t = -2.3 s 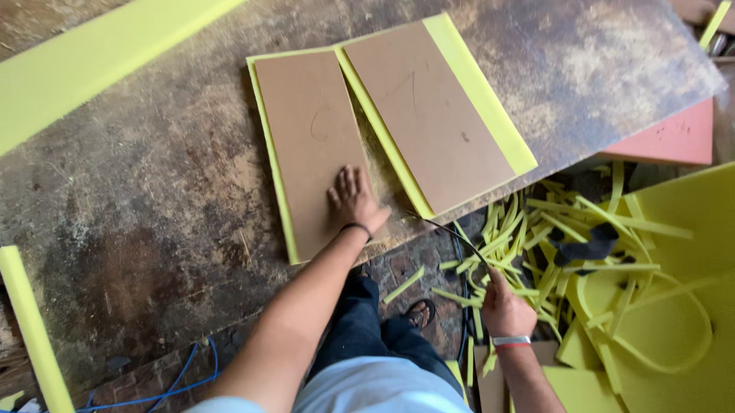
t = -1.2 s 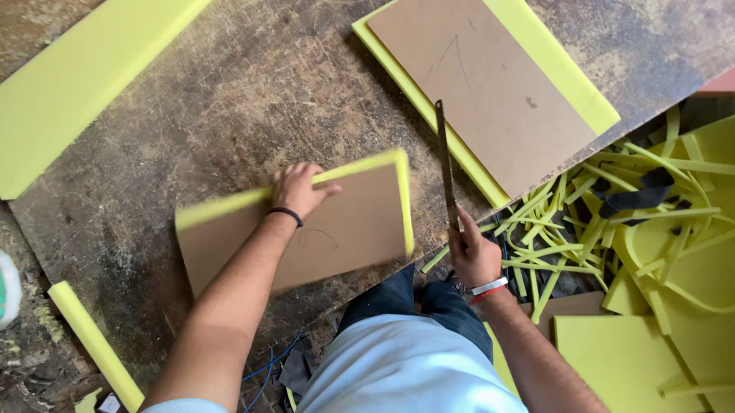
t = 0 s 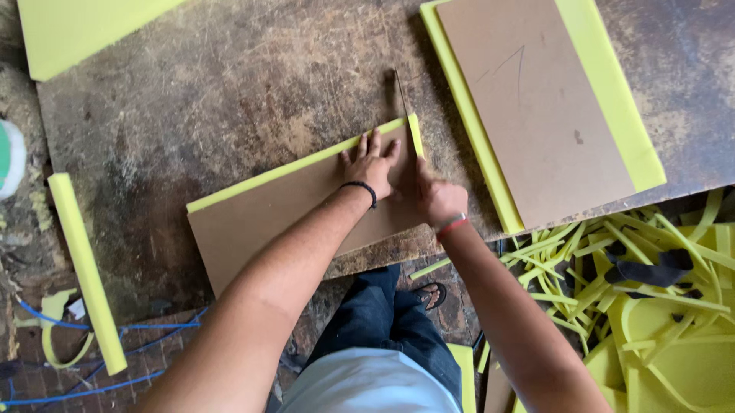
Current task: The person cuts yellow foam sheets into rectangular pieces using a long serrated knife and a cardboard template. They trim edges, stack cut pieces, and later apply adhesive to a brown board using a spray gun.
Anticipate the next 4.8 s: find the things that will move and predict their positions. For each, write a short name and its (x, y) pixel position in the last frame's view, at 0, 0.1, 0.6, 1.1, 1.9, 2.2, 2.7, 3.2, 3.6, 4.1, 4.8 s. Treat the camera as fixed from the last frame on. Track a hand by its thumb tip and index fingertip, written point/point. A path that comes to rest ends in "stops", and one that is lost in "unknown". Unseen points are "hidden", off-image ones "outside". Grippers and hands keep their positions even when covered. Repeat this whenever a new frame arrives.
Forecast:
long serrated knife: (407, 118) (420, 183) (452, 181) (378, 130) (355, 159) (339, 291) (419, 352) (443, 206) (480, 347) (442, 209) (429, 257)
narrow foam-backed brown board: (304, 206) (308, 204) (303, 201) (310, 175) (315, 175) (312, 174) (313, 176) (316, 180) (317, 187) (329, 194) (325, 198)
short yellow foam strip: hidden hidden (464, 134) (464, 134) (464, 134) (464, 134) (464, 134) (464, 134) (464, 134) (471, 158) (504, 244)
long yellow foam strip: hidden hidden hidden hidden hidden hidden (409, 211) (451, 192) (463, 226) (396, 137) (368, 257)
left hand: (398, 199)/(399, 141) (399, 201)/(398, 140) (399, 234)/(409, 202) (333, 217)/(313, 152) (330, 208)/(322, 151) (336, 217)/(323, 156) (308, 226)/(285, 178) (302, 225)/(265, 198) (303, 231)/(276, 216) (324, 231)/(317, 215) (315, 231)/(300, 209)
right hand: (419, 189)/(419, 158) (432, 229)/(430, 205) (459, 242)/(464, 217) (383, 183)/(392, 155) (345, 210)/(359, 173) (328, 336)/(339, 306) (377, 386)/(402, 374) (430, 231)/(424, 229) (458, 365)/(459, 355) (431, 242)/(429, 233) (427, 294)/(423, 288)

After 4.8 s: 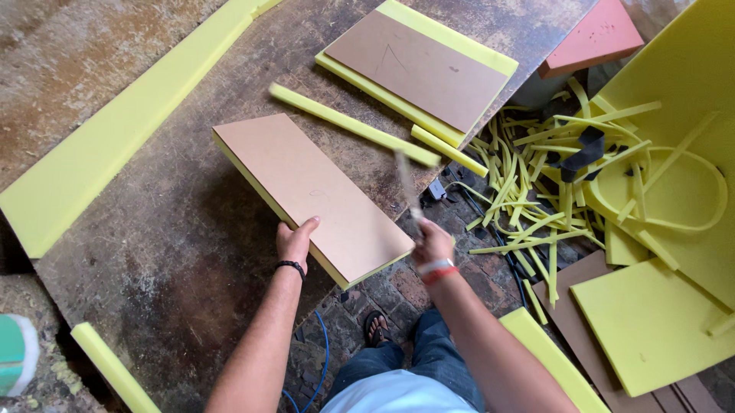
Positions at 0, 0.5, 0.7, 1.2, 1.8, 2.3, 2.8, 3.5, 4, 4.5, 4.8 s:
long serrated knife: (409, 192) (439, 212) (537, 247) (525, 173) (451, 199) (542, 198) (478, 211) (456, 229) (401, 192) (396, 193) (398, 224)
narrow foam-backed brown board: (310, 197) (313, 194) (312, 195) (319, 190) (330, 187) (343, 155) (312, 215) (314, 214) (319, 214) stops
short yellow foam strip: (449, 150) (484, 148) hidden hidden hidden hidden hidden hidden hidden hidden hidden
long yellow foam strip: (354, 124) (421, 166) (425, 143) (425, 143) (448, 156) (593, 257) stops
left hand: (316, 219)/(296, 219) (323, 213)/(301, 210) (316, 215)/(296, 208) (320, 214)/(301, 205) (332, 211)/(312, 202) (296, 227)/(291, 207) (375, 219)/(376, 218) (409, 231)/(410, 234) (382, 206)/(370, 180) stops
right hand: (426, 219)/(421, 219) (455, 239)/(450, 238) (509, 248)/(507, 245) (476, 220)/(480, 218) (461, 228)/(462, 234) (526, 238)/(522, 237) (466, 269)/(464, 265) (465, 274)/(457, 278) (415, 231)/(409, 237) (414, 251)/(411, 262) (418, 277)/(414, 286)

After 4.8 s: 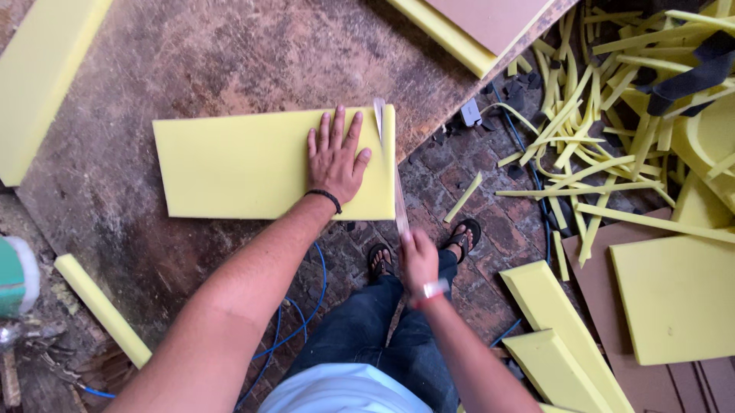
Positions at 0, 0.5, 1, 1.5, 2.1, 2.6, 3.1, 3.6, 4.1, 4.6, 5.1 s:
long serrated knife: (392, 172) (437, 188) (462, 182) (456, 160) (443, 137) (420, 153) (355, 235) (303, 300) (328, 297) (394, 281) (401, 209)
narrow foam-backed brown board: (276, 163) (277, 164) (297, 169) (325, 198) (329, 197) (332, 191) (339, 195) (333, 217) (327, 227) (259, 223) (280, 192)
left hand: (368, 151)/(357, 113) (370, 146)/(358, 111) (359, 172)/(360, 119) (376, 165)/(344, 114) (365, 193)/(363, 147) (363, 187)/(365, 145) (363, 169)/(374, 137) (371, 170)/(375, 137) (376, 206)/(373, 145) (321, 266)/(335, 233) (357, 201)/(359, 164)
right hand: (407, 241)/(402, 250) (424, 254)/(414, 263) (428, 245)/(420, 246) (428, 222)/(420, 224) (411, 205)/(402, 210) (380, 229)/(373, 234) (326, 289)/(319, 293) (283, 333)/(278, 332) (298, 345)/(290, 351) (359, 331)/(353, 331) (372, 269)/(363, 275)

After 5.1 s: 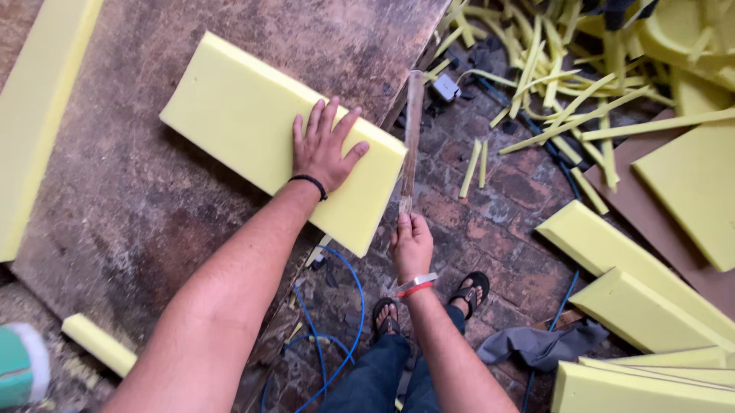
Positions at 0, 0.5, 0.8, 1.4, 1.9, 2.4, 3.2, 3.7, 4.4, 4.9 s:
long serrated knife: (411, 145) (379, 227) (383, 194) (448, 138) (433, 63) (414, 66) (365, 180) (356, 173) (317, 308) (331, 310)
narrow foam-backed brown board: (285, 143) (288, 141) (289, 141) (296, 212) (325, 176) (325, 166) (335, 151) (328, 149) (321, 170) (326, 164)
left hand: (365, 146)/(356, 109) (367, 144)/(358, 111) (369, 140)/(360, 109) (355, 184)/(334, 146) (360, 122)/(335, 82) (354, 123)/(330, 83) (346, 107)/(334, 71) (308, 200)/(305, 163) (306, 206)/(308, 175) (305, 206)/(309, 172)
right hand: (402, 220)/(394, 230) (370, 282)/(364, 291) (367, 275)/(361, 287) (411, 214)/(404, 220) (425, 129)/(417, 138) (401, 145)/(392, 157) (357, 247)/(352, 257) (346, 245)/(342, 256) (310, 354)/(306, 362) (349, 378)/(348, 384)

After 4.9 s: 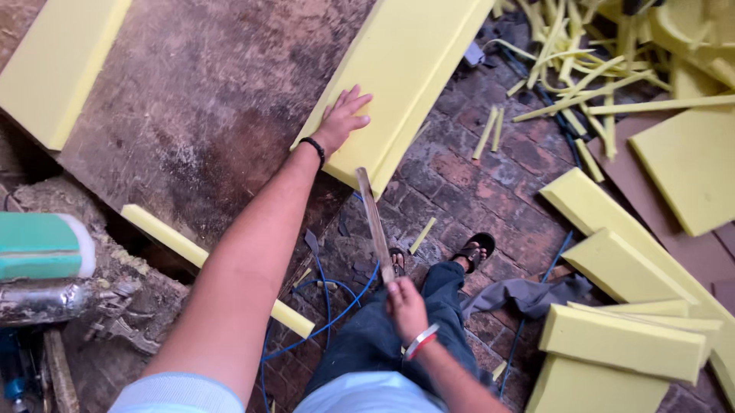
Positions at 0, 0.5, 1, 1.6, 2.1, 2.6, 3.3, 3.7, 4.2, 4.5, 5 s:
long serrated knife: (376, 226) (541, 209) (637, 314) (731, 400) (717, 158) outside outside outside outside outside outside
narrow foam-backed brown board: (396, 80) (417, 74) (563, 216) (641, 323) (641, 323) hidden hidden hidden hidden hidden hidden
left hand: (373, 118)/(375, 89) (371, 157)/(338, 136) (497, 232)/(485, 202) (531, 270)/(530, 252) (481, 142)/(468, 133) outside outside outside outside outside outside
right hand: (390, 284)/(387, 291) (529, 266)/(519, 269) (597, 354)/(580, 352) (663, 410)/(646, 402) (679, 215)/(662, 220) (647, 17)/(630, 28) outside outside outside outside outside

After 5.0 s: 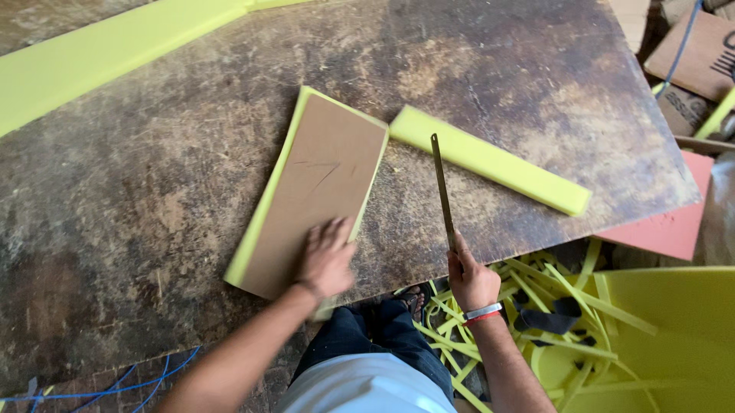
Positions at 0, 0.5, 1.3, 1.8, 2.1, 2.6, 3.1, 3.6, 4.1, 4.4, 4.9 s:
long serrated knife: (443, 193) (377, 166) (373, 279) (398, 196) (312, 151) (272, 80) (345, 242) (437, 258) (493, 248) (540, 293) outside
wide foam-backed brown board marked 7: (310, 197) (269, 205) (266, 209) (256, 197) (260, 189) (262, 185) (259, 186) (257, 197) (272, 200) stops
wide yellow foam offcut: (490, 161) (545, 173) stops
short yellow foam strip: hidden hidden (374, 202) (442, 149) (444, 151) (444, 151) (444, 151) (444, 151) (444, 151) (412, 181) (699, 366)
long yellow foam strip: hidden hidden hidden hidden hidden hidden (321, 174) (359, 145) (358, 150) (356, 165) outside
left hand: (343, 270)/(346, 247) (350, 232)/(347, 179) (359, 234)/(352, 179) (314, 285)/(329, 244) (293, 223)/(270, 170) (295, 231)/(272, 177) (291, 232)/(277, 179) (301, 223)/(284, 174) (404, 192)/(440, 181) (430, 233)/(438, 227) (610, 324)/(625, 274)
right hand: (450, 255)/(457, 232) (380, 225)/(386, 202) (380, 343)/(385, 311) (402, 262)/(406, 238) (332, 214)/(331, 190) (289, 125)/(287, 103) (359, 284)/(354, 257) (418, 325)/(434, 305) (474, 304)/(484, 297) (513, 348)/(523, 339) outside

